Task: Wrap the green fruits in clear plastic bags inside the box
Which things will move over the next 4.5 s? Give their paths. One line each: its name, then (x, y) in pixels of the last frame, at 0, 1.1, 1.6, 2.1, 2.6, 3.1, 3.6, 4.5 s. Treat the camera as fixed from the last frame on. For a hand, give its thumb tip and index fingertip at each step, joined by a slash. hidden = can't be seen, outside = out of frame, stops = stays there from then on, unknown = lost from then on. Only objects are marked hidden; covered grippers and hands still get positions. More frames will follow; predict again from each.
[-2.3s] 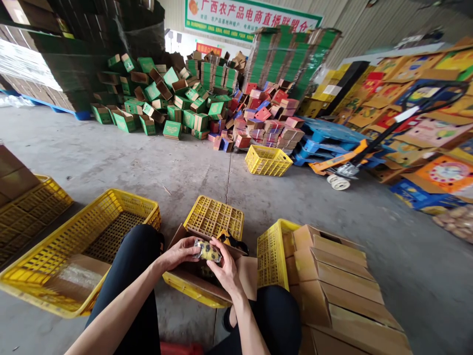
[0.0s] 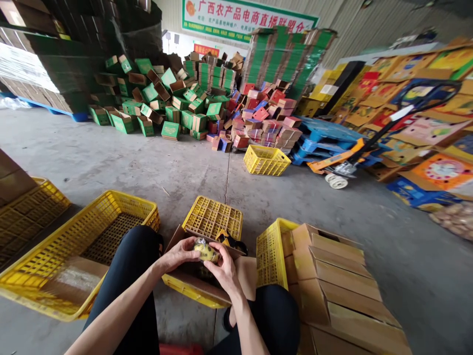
left hand: (200, 252)/(204, 243) (196, 240)/(203, 239) (198, 253)/(202, 241) (198, 263)/(204, 242) (201, 258)/(205, 245) (202, 259)/(204, 247) (199, 250)/(205, 242) (200, 260)/(204, 239)
right hand: (207, 262)/(209, 244) (209, 256)/(212, 242) (208, 258)/(212, 240) (207, 257)/(210, 248) (206, 262)/(208, 250) (206, 261)/(208, 248) (209, 256)/(208, 256) (206, 262)/(210, 241)

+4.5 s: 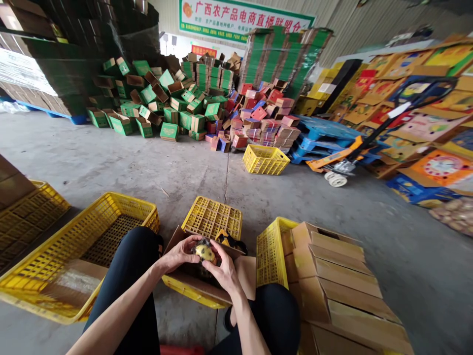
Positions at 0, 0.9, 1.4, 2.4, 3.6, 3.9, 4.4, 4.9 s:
left hand: (199, 260)/(203, 239) (199, 250)/(202, 248) (197, 242)/(199, 243) (198, 249)/(203, 239) (199, 254)/(203, 241) (198, 255)/(203, 239) (197, 244)/(200, 242) (199, 257)/(204, 240)
right hand: (206, 262)/(209, 241) (213, 249)/(210, 242) (218, 247)/(217, 249) (215, 250)/(214, 250) (215, 249)/(215, 251) (215, 247)/(216, 251) (209, 254)/(210, 247) (216, 247)/(216, 250)

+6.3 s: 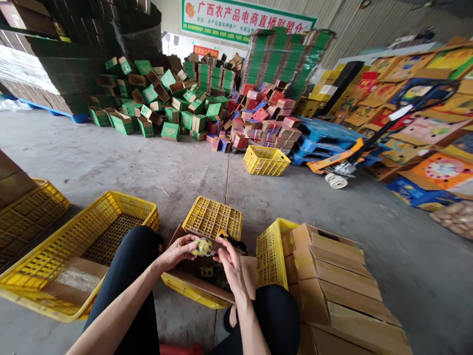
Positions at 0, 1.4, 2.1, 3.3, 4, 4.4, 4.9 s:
left hand: (196, 244)/(200, 241) (198, 247)/(201, 242) (198, 251)/(202, 240) (200, 259)/(205, 245) (198, 245)/(200, 243) (198, 253)/(201, 235) (191, 231)/(203, 239)
right hand: (219, 248)/(216, 240) (211, 252)/(213, 245) (201, 265)/(202, 249) (210, 254)/(209, 248) (209, 256)/(209, 255) (214, 251)/(214, 241) (209, 258)/(212, 245)

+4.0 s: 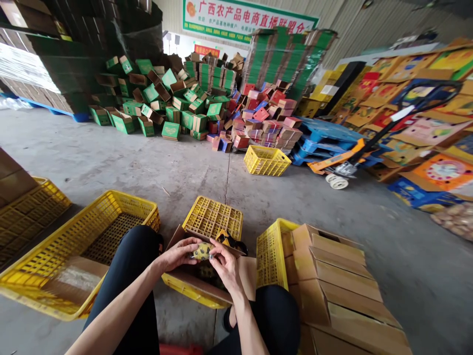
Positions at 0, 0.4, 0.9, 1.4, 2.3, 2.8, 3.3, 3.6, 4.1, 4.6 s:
left hand: (198, 245)/(201, 243) (198, 253)/(201, 235) (192, 231)/(204, 239) (198, 250)/(200, 241) (196, 237)/(203, 244) (199, 253)/(200, 242) (199, 256)/(204, 235) (199, 254)/(204, 242) (199, 257)/(202, 243) (202, 261)/(204, 248)
right hand: (209, 256)/(209, 255) (214, 251)/(215, 241) (209, 258)/(212, 245) (210, 257)/(212, 239) (210, 259)/(211, 246) (219, 250)/(215, 242) (213, 254)/(215, 244) (212, 255)/(215, 245) (209, 258)/(209, 243) (205, 258)/(205, 248)

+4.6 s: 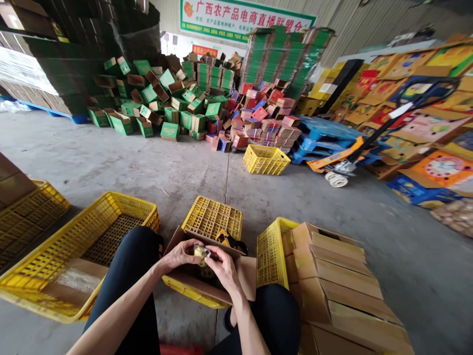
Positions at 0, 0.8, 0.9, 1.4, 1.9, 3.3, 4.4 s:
yellow-green spotted fruit in clear plastic bag: (202, 252) (207, 250) (207, 249) (203, 248) (204, 247) (193, 243) (192, 241)
left hand: (201, 261)/(203, 248) (202, 261)/(208, 248) (202, 260)/(207, 248) (200, 256)/(200, 242) (199, 260)/(201, 237) (192, 250)/(194, 238) (190, 249)/(194, 233)
right hand: (205, 258)/(205, 248) (218, 247)/(218, 248) (218, 248)/(217, 246) (215, 248)/(213, 242) (216, 249)/(215, 248) (215, 254)/(210, 252) (210, 277)/(201, 268)

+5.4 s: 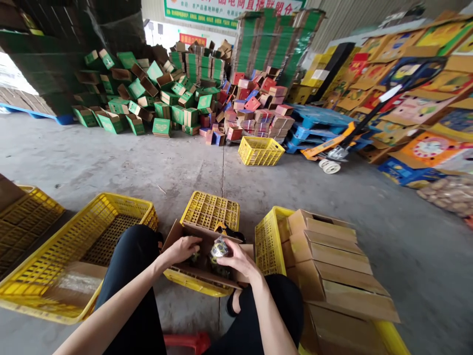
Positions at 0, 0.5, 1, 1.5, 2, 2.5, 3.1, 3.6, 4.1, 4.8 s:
yellow-green spotted fruit in clear plastic bag: (220, 254) (214, 244) (216, 243) (209, 241) (207, 241) (210, 241) (208, 244) (206, 244) (209, 245) (210, 241)
left hand: (198, 249)/(203, 242) (204, 243)/(208, 236) (205, 241)/(205, 234) (202, 236)/(201, 239) (199, 235)/(197, 238) (199, 235)/(199, 236) (197, 227)/(201, 237) (200, 243)/(203, 236) (201, 249)/(203, 235) (201, 240)/(204, 238)
right hand: (217, 260)/(216, 241) (214, 250)/(218, 232) (224, 245)/(219, 237) (224, 242)/(220, 236) (222, 241)/(223, 241) (223, 241)/(224, 243) (221, 242)/(221, 244) (219, 244)/(220, 245) (221, 242)/(220, 239) (225, 241)/(225, 238)

